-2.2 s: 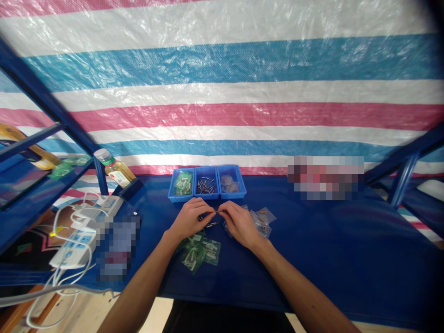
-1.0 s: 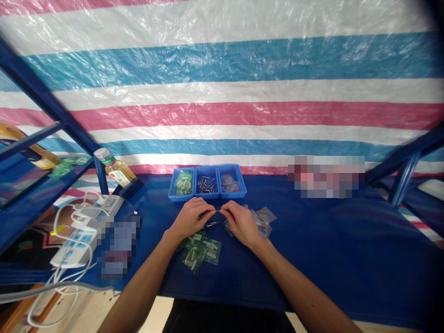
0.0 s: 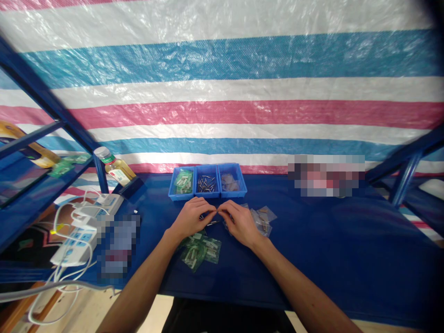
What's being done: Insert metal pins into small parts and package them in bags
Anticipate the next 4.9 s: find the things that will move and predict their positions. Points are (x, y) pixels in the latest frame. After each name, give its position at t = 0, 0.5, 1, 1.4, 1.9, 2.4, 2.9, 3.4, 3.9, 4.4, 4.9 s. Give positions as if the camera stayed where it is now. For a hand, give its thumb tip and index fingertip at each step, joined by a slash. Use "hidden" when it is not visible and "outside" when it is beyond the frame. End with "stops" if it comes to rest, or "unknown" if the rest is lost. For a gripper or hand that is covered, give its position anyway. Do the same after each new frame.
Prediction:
thin metal pin: (217, 210) (218, 210) (218, 209) (218, 210) (218, 210) (218, 207) (209, 196) (202, 190) hidden hidden hidden
thin metal pin: hidden (212, 223) (212, 223) (212, 223) (212, 223) (212, 223) (212, 223) (212, 223) (212, 222) (213, 214) (217, 211)
left hand: (216, 213)/(217, 213) (216, 213)/(217, 213) (214, 211)/(215, 211) (216, 213)/(217, 212) (215, 212)/(216, 211) (213, 210)/(213, 210) (204, 199)/(205, 199) (201, 195)/(200, 189) (206, 201)/(208, 194) (210, 205)/(213, 202) (214, 212)/(217, 212)
right hand: (221, 212)/(217, 213) (223, 209)/(221, 214) (224, 209)/(220, 212) (222, 212)/(218, 213) (223, 210)/(221, 213) (224, 209)/(220, 211) (226, 207)/(222, 203) (215, 222)/(215, 222) (216, 221)/(216, 222) (219, 214)/(218, 217) (220, 212)/(217, 214)

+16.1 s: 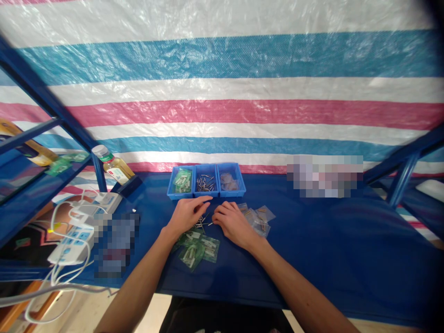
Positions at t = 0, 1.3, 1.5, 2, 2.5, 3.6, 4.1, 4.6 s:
thin metal pin: (210, 224) (214, 211) stops
left hand: (208, 206)/(212, 198) (211, 213)/(214, 214) stops
right hand: (215, 220)/(216, 225) (218, 212)/(212, 210) (218, 212)/(212, 210) (219, 212)/(216, 213) stops

